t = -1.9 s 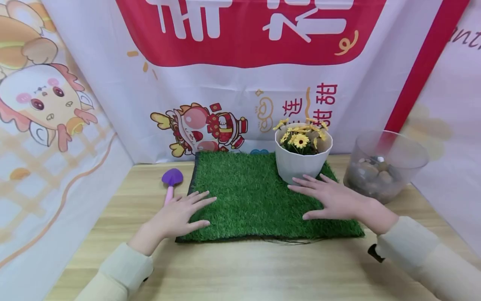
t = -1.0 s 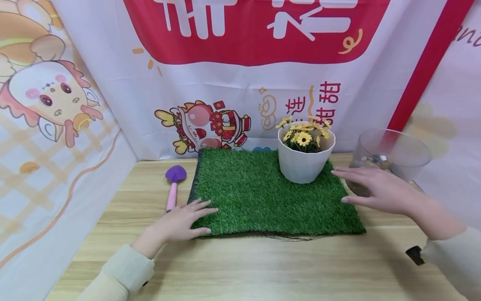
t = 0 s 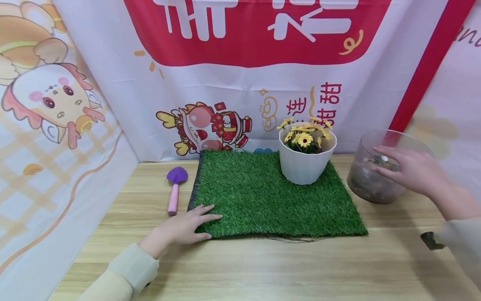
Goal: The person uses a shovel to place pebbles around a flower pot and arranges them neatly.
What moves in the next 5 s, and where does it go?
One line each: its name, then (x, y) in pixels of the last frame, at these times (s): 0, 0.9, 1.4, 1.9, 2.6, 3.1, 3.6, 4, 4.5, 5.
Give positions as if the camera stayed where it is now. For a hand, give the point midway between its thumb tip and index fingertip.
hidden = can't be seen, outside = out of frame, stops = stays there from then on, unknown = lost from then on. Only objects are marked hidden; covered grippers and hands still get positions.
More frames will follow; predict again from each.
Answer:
translucent plastic bucket of pebbles: (388, 166) (388, 166) (390, 168) (396, 174) (405, 185) (412, 195) (421, 206) (424, 212) (428, 224) (427, 235)
large tan pebble: hidden hidden hidden hidden hidden hidden hidden (403, 214) (404, 225) (403, 235)
right hand: (370, 160) (377, 176) (376, 178) (384, 188) (401, 204) (406, 215) (422, 230) (433, 242) (436, 257) (437, 273)

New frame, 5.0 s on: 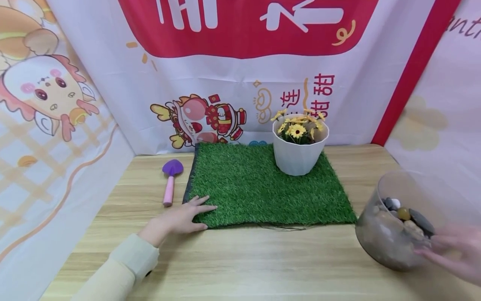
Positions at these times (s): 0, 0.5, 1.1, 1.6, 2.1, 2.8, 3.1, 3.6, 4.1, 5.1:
translucent plastic bucket of pebbles: (409, 220) (405, 227) (392, 237) (371, 239) (348, 239) (312, 239) (299, 238) (278, 236) (261, 235) (244, 234)
large tan pebble: (389, 222) (384, 229) (370, 237) (347, 241) (324, 243) (294, 245) (284, 244) (267, 243) (254, 242) (239, 242)
right hand: (420, 257) (416, 270) (399, 283) (381, 286) (360, 288) (332, 284) (322, 282) (303, 274) (287, 271) (268, 265)

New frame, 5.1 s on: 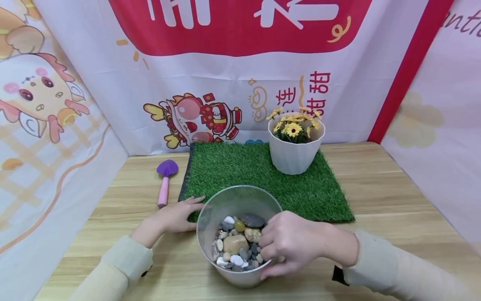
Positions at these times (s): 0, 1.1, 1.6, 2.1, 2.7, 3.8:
purple shovel with pink handle: (166, 177) (166, 177) (166, 177) (166, 178) (166, 178) (159, 169)
left hand: (204, 216) (173, 189) (163, 177) (159, 178) (164, 185) (159, 176)
right hand: (266, 267) (271, 258) stops

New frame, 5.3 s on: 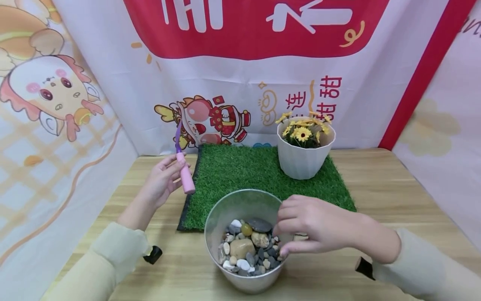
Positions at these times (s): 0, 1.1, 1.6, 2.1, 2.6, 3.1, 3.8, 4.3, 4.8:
purple shovel with pink handle: (180, 155) (217, 152) (232, 161) (233, 165) (246, 171) (254, 191) (274, 208) (272, 207) (272, 215)
left hand: (182, 157) (224, 160) (242, 167) (239, 175) (220, 179) (213, 185) (228, 191) (230, 196) (231, 196)
right hand: (272, 246) (246, 185) (242, 182) (249, 180) (265, 183) (271, 196) (291, 207) (289, 208) (290, 211)

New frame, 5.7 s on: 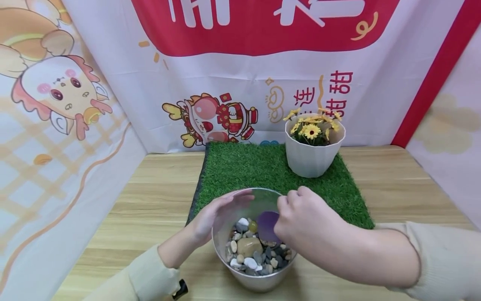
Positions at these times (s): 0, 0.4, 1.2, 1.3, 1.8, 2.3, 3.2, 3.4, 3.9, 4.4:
purple shovel with pink handle: (272, 225) (278, 235) (265, 236) (265, 235) (260, 234) (265, 239) (265, 237) (266, 233) stops
large tan pebble: (249, 247) (249, 247) (233, 243) (233, 244) (228, 244) (227, 245) (223, 238) (222, 230) (231, 214) (233, 232)
right hand: (288, 219) (293, 223) (276, 229) (275, 228) (270, 227) (280, 236) (275, 231) (277, 229) stops

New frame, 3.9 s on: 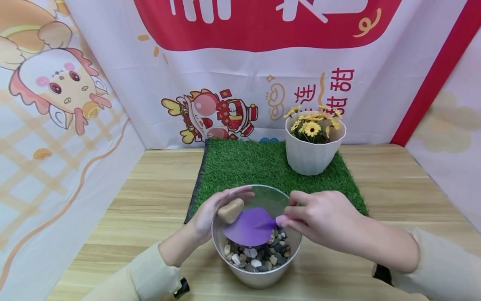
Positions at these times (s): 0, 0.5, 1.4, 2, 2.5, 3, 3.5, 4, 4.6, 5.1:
purple shovel with pink handle: (265, 224) (265, 227) (285, 200) (300, 174) (298, 175) (293, 175) (291, 173) (287, 172) (283, 167) (290, 171)
large tan pebble: (231, 211) (233, 229) (251, 195) (269, 166) (274, 167) (274, 166) (277, 164) (274, 163) (275, 158) (275, 158)
right hand: (277, 220) (275, 223) (300, 200) (312, 177) (307, 177) (299, 180) (300, 179) (296, 179) (287, 173) (297, 177)

